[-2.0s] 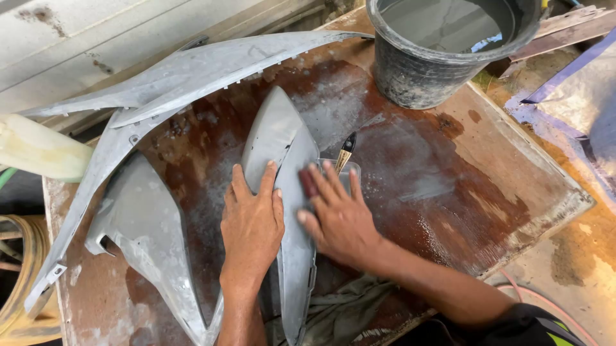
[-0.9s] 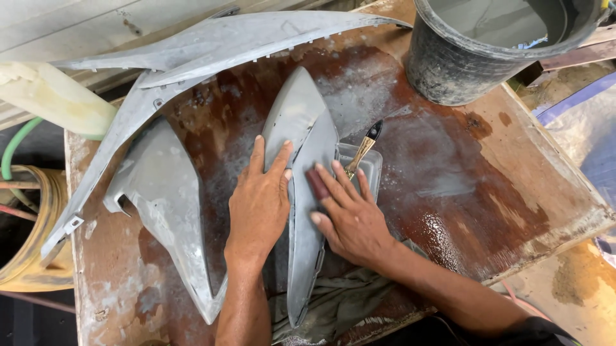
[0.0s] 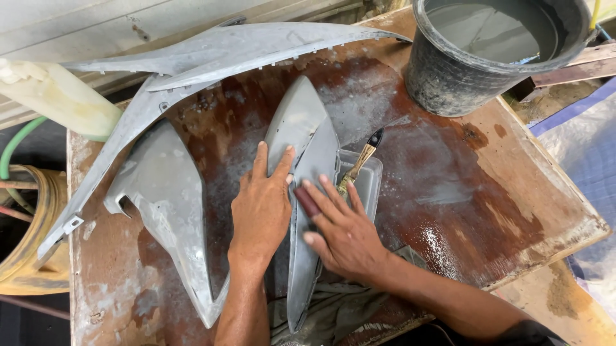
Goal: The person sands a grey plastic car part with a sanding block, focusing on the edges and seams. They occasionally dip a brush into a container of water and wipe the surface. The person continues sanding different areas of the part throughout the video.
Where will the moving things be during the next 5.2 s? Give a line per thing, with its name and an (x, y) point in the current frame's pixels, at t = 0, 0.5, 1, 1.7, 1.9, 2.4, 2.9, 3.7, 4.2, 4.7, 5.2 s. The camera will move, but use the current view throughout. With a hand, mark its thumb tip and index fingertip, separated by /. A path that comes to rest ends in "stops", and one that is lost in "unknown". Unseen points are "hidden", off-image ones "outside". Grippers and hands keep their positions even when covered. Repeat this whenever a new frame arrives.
maroon sandpaper block: (306, 201) (305, 196) (300, 194) (297, 187) (304, 205) (306, 194) (306, 184) (320, 130) (329, 131) (333, 142) (327, 148)
left hand: (284, 177)/(289, 153) (280, 181)/(289, 154) (278, 185)/(264, 151) (273, 193)/(263, 152) (272, 198)/(264, 150) (283, 178)/(263, 149) (288, 179)/(262, 148) (294, 185)/(281, 148) stops
right hand: (305, 232)/(300, 196) (308, 228)/(299, 190) (305, 223)/(299, 192) (302, 217)/(294, 179) (307, 234)/(299, 195) (304, 229)/(300, 188) (305, 219)/(302, 176) (319, 155)/(323, 151) (326, 155)/(332, 138) (329, 166)/(336, 144) (322, 172)/(329, 153)

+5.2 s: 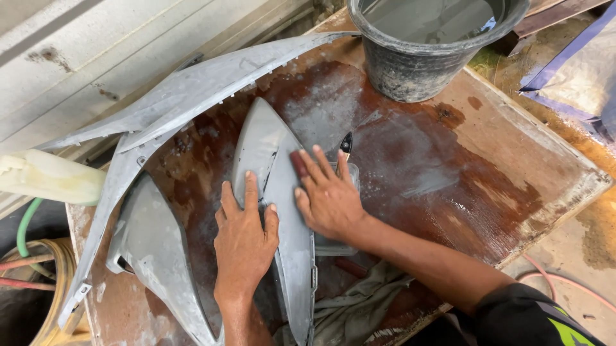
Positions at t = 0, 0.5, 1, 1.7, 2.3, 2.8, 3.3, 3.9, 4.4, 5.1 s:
maroon sandpaper block: (298, 164) (297, 221) (303, 220) (303, 190) (298, 172) (294, 171) (297, 161) (293, 163) (294, 163) (288, 160)
right hand: (297, 190)/(303, 168) (302, 256)/(294, 217) (307, 255)/(305, 223) (303, 219)/(308, 198) (296, 202)/(301, 170) (289, 199)/(300, 180) (285, 192)/(303, 176) (279, 193)/(297, 166) stops

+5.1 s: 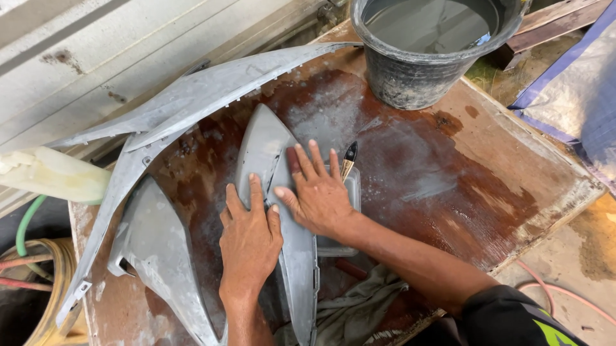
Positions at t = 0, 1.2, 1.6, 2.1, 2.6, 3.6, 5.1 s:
maroon sandpaper block: (293, 161) (300, 141) (297, 138) (299, 145) (293, 163) (303, 166) (296, 151)
right hand: (279, 191)/(298, 165) (287, 164)/(305, 150) (285, 160)/(301, 146) (286, 169)/(302, 145) (282, 198)/(294, 159) (288, 196)/(305, 168) (284, 177)/(300, 155)

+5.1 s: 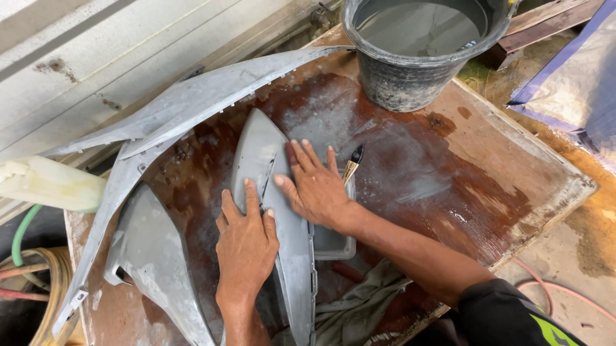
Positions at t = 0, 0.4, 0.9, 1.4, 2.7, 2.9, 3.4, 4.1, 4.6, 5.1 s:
maroon sandpaper block: (291, 154) (293, 147) (288, 142) (286, 139) (278, 174) (289, 167) (290, 178) (288, 210) (290, 208) (292, 202)
right hand: (279, 180)/(295, 157) (282, 169)/(298, 152) (280, 164)/(293, 149) (276, 160)/(291, 153) (273, 209)/(288, 201) (278, 199)/(289, 158) (284, 213)/(291, 174) (291, 241)/(287, 201) (290, 243)/(289, 200) (292, 233)/(292, 194)

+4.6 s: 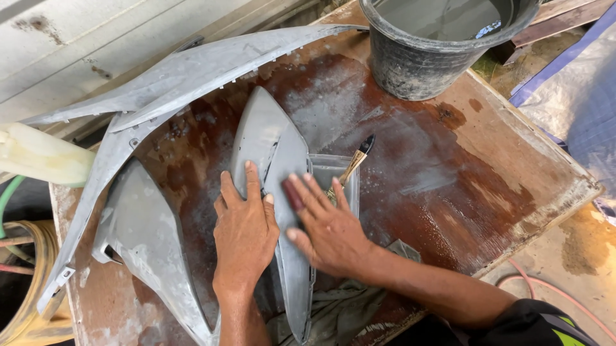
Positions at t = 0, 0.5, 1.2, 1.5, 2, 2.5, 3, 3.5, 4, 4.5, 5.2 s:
maroon sandpaper block: (293, 194) (296, 187) (370, 120) (368, 127) (353, 128) (313, 163) (273, 107) (294, 177) (303, 223) (328, 174) (344, 174)
black-tipped wooden paintbrush: (351, 167) (351, 167) (355, 172) (359, 172) (341, 174) (327, 184) (282, 129) (304, 192) (310, 247) (334, 194) (338, 167)
grey V-shaped plastic body panel: (273, 172) (274, 172) (282, 163) (274, 155) (268, 166) (268, 170) (264, 180) (266, 188) (263, 193) (266, 187) (255, 169)
left hand: (266, 198)/(248, 167) (268, 200)/(248, 168) (297, 199)/(271, 167) (325, 206)/(308, 180) (326, 197)/(319, 193) (289, 199)/(279, 180) (269, 203)/(245, 181) (252, 210)/(245, 181) (241, 213)/(241, 184) (259, 206)/(248, 182) (317, 179)/(298, 147)
right hand: (292, 230)/(291, 185) (295, 220)/(294, 179) (358, 147)/(368, 130) (357, 146)/(362, 139) (352, 145)/(343, 132) (315, 173)/(308, 175) (278, 116)/(287, 121) (304, 184)/(299, 189) (312, 236)/(301, 237) (334, 186)/(326, 183) (330, 158)/(351, 166)

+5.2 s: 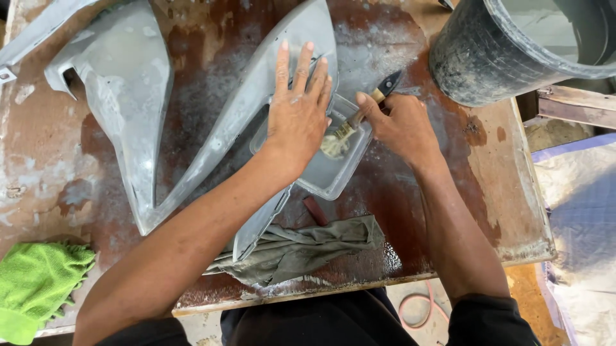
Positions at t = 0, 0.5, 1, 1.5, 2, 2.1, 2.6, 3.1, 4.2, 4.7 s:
maroon sandpaper block: (365, 122) (370, 129) (373, 138) (307, 117) (304, 108) (315, 98) (300, 161) (311, 152) (315, 148) (321, 135)
grey V-shaped plastic body panel: (272, 75) (272, 89) (287, 95) (299, 74) (298, 69) (297, 71) (299, 71) stops
left hand: (328, 120)/(327, 77) (321, 142)/(326, 103) (264, 111)/(246, 61) (270, 76)/(254, 35) (268, 87)/(252, 39) (269, 90)/(254, 43) (275, 98)/(280, 59) (282, 96)/(279, 56) stops
right hand: (359, 100)/(370, 123) (364, 108)/(383, 141) (378, 130)/(392, 154) (290, 160)/(303, 111) (288, 150)/(300, 101) (301, 131)/(313, 93) (286, 200)/(301, 148) (290, 187)/(315, 140) (291, 184)/(311, 149) (312, 156)/(319, 148)

